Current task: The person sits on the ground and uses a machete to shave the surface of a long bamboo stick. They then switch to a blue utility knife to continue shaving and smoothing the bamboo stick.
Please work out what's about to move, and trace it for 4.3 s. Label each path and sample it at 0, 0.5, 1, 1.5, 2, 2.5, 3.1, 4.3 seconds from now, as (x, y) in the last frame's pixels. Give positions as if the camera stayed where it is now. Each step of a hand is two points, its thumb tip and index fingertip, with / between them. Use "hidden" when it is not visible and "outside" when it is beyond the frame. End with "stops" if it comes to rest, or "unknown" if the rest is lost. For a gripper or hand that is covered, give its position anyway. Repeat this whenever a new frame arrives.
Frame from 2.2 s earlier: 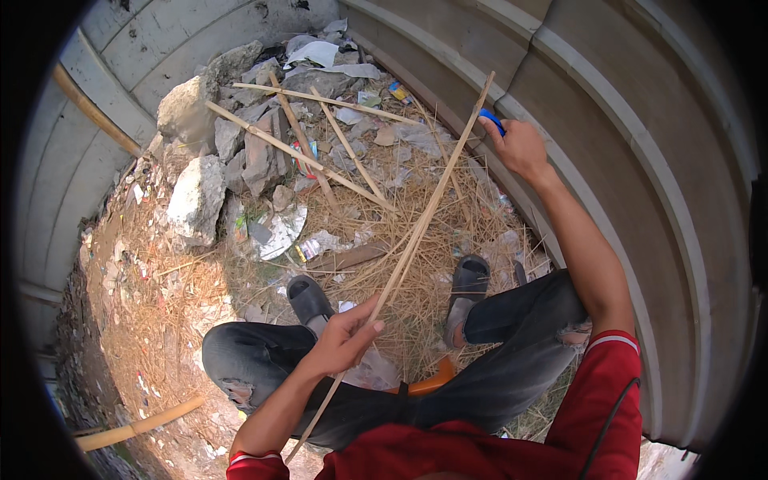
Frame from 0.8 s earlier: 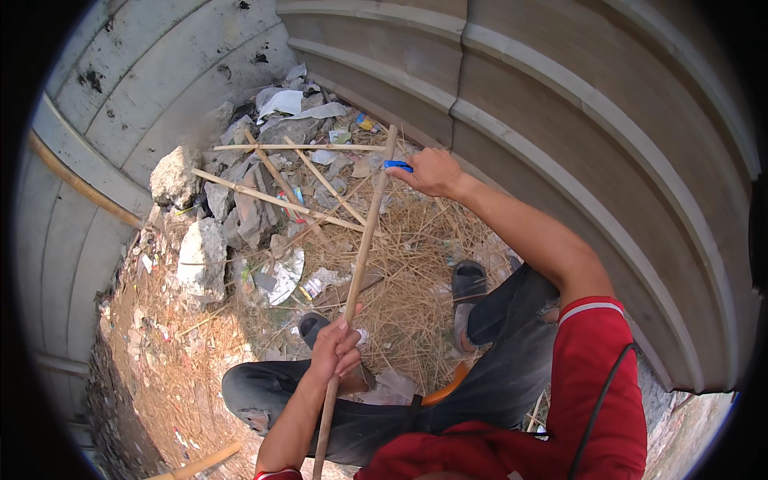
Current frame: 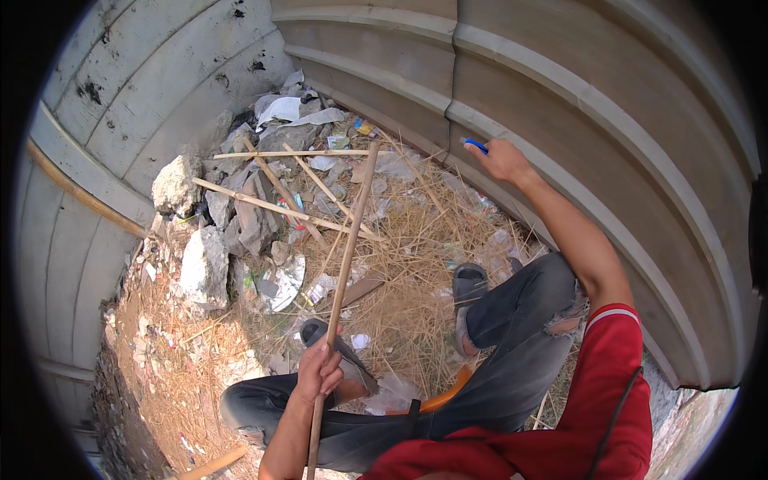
long split bamboo stick: (340, 294) (345, 291) (346, 298) (376, 301) (337, 292) (339, 284) (351, 291) (382, 307)
blue utility knife: (479, 146) (381, 217) (398, 218) (451, 142) (406, 154) (361, 287) (372, 295) (447, 143)
left hand: (326, 345)/(341, 329) (334, 333)/(347, 316) (339, 335)/(347, 319) (358, 358)/(364, 336) (336, 328)/(338, 305) (351, 306)/(339, 280) (360, 323)/(352, 297) (359, 369)/(360, 341)
right hand: (469, 147)/(490, 161) (369, 227)/(408, 224) (387, 230)/(425, 223) (442, 144)/(465, 157) (401, 162)/(430, 183) (352, 298)/(386, 290) (363, 297)/(393, 287) (425, 149)/(432, 163)

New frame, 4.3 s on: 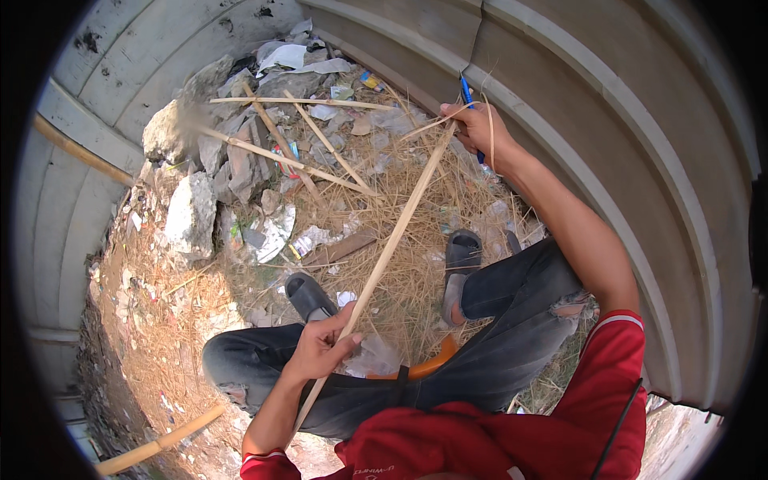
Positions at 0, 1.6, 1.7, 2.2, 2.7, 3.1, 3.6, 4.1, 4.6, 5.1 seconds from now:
long split bamboo stick: (382, 265) (384, 300) (385, 301) (380, 287) (356, 305) (332, 285) (323, 288) (331, 276) (379, 246) (345, 242)
blue utility knife: (469, 102) (470, 88) (470, 89) (473, 89) (397, 157) (375, 180) (441, 190) (376, 170) (464, 85) (375, 192)
left hand: (351, 330)/(354, 299) (597, 447)/(598, 435) (601, 441)/(602, 427) (532, 378)/(516, 368) (379, 232)/(363, 197) (352, 235)/(344, 213) (338, 250)/(338, 227) (341, 229)/(365, 221) (371, 278)/(385, 254) (347, 251)/(359, 229)
right hand: (445, 104)/(450, 120) (448, 92)/(460, 110) (448, 93)/(460, 110) (451, 94)/(464, 114) (379, 175)/(408, 175) (371, 181)/(404, 178) (442, 199)/(468, 187) (353, 193)/(376, 205) (441, 81)/(445, 98) (363, 203)/(397, 207)

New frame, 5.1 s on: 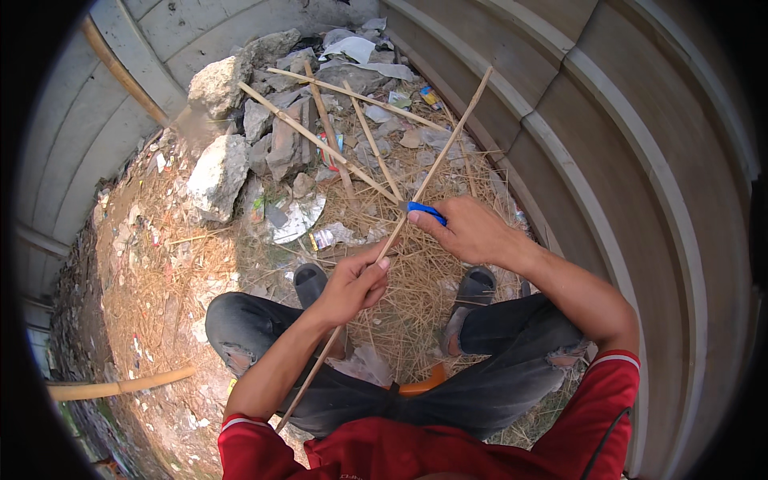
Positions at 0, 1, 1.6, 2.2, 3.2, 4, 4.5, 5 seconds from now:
long split bamboo stick: (384, 252) (384, 247) (399, 264) (401, 264) (404, 266) (410, 255) (362, 242) (391, 263)
blue utility knife: (428, 212) (404, 257) (505, 158) (506, 162) (518, 182) (531, 176) (527, 174) (488, 170)
left hand: (385, 261)/(400, 243) (378, 271)/(396, 255) (378, 303)/(394, 275) (379, 303)/(396, 279) (377, 309)/(394, 285) (377, 308)/(394, 283) (352, 278)/(365, 250) (373, 303)/(386, 272)
right hand: (416, 220)/(443, 232) (393, 266)/(427, 266) (494, 156)/(511, 184) (495, 163)/(513, 178) (508, 158)/(520, 198) (527, 144)/(545, 185) (513, 174)/(532, 193) (476, 173)/(499, 193)

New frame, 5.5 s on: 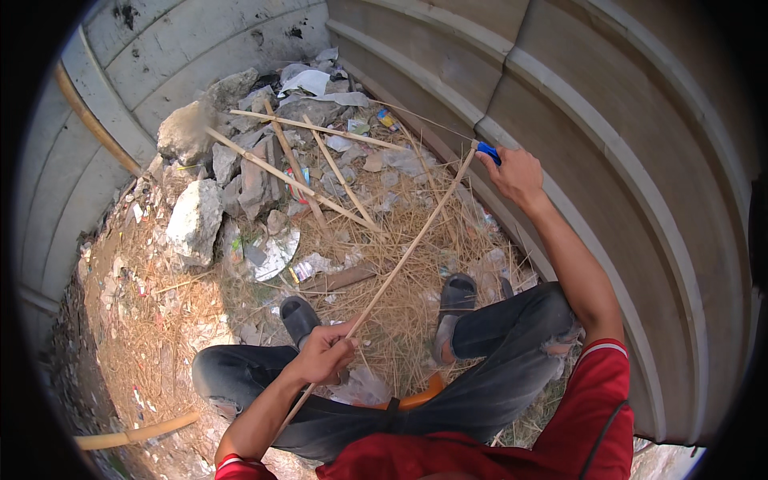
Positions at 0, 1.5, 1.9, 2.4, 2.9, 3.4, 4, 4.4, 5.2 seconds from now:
long split bamboo stick: (378, 296) (341, 282) (379, 287) (358, 275) (379, 265) (355, 263) (350, 268) (360, 263) (368, 251)
blue utility knife: (490, 152) (412, 209) (485, 135) (455, 157) (435, 169) (383, 270) (379, 264) (396, 232) (442, 155)
left hand: (357, 343)/(367, 316) (341, 286)/(351, 271) (362, 328)/(368, 305) (344, 311)/(354, 287) (366, 308)/(371, 279) (348, 295)/(358, 271) (348, 302)/(355, 278) (355, 304)/(351, 282) (361, 300)/(353, 273)
right hand: (477, 156)/(497, 163) (399, 217)/(429, 228) (481, 131)/(494, 163) (441, 158)/(457, 182) (412, 172)/(422, 189) (372, 279)/(397, 280) (371, 264)/(398, 267) (384, 240)/(412, 250) (438, 158)/(456, 185)

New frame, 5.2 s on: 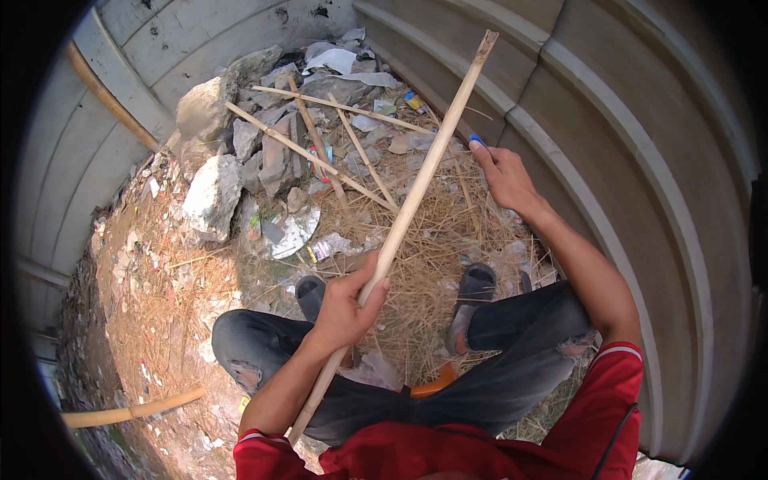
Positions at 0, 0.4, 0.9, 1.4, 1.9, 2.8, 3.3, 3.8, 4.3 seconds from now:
long split bamboo stick: (396, 235) (378, 230) (407, 253) (435, 267) (325, 190) (433, 178) (463, 183) (460, 182) (413, 175)
blue utility knife: (478, 142) (402, 242) (489, 135) (561, 128) (511, 132) (506, 126) (559, 109) (569, 112) (495, 143)
left hand: (385, 285)/(378, 257) (378, 268)/(370, 239) (394, 294)/(389, 269) (401, 325)/(401, 292) (327, 240)/(313, 201) (415, 247)/(413, 226) (422, 262)/(423, 241) (412, 256)/(414, 236) (393, 238)/(403, 227)
right hand: (474, 144)/(489, 174) (394, 250)/(423, 256) (482, 138)/(500, 166) (554, 121)/(558, 146) (500, 132)/(512, 156) (466, 136)/(480, 115) (521, 95)/(523, 106) (541, 99)/(533, 113) (484, 146)/(490, 164)

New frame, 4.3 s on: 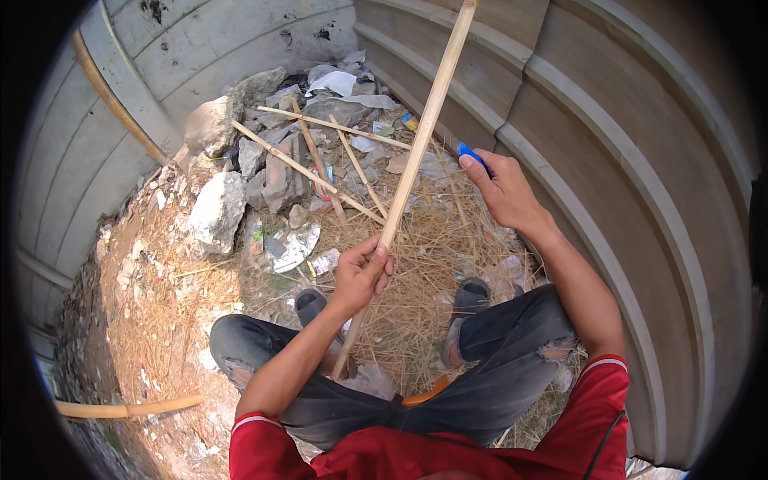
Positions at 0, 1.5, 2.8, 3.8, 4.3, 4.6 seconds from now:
long split bamboo stick: (403, 190) (417, 198) (388, 199) (314, 197) (335, 243) (350, 246)
blue utility knife: (474, 157) (466, 162) (519, 139) (418, 213) (419, 197) (433, 168)
left hand: (384, 248)/(394, 238) (379, 270)/(388, 262) (361, 265)/(372, 259) (329, 219)/(336, 216) (346, 232)/(354, 216) (349, 243)/(361, 228)
right hand: (462, 160)/(472, 177) (452, 169)/(471, 179) (506, 136)/(508, 154) (403, 236)/(413, 222) (397, 206)/(412, 178) (402, 175)/(430, 163)

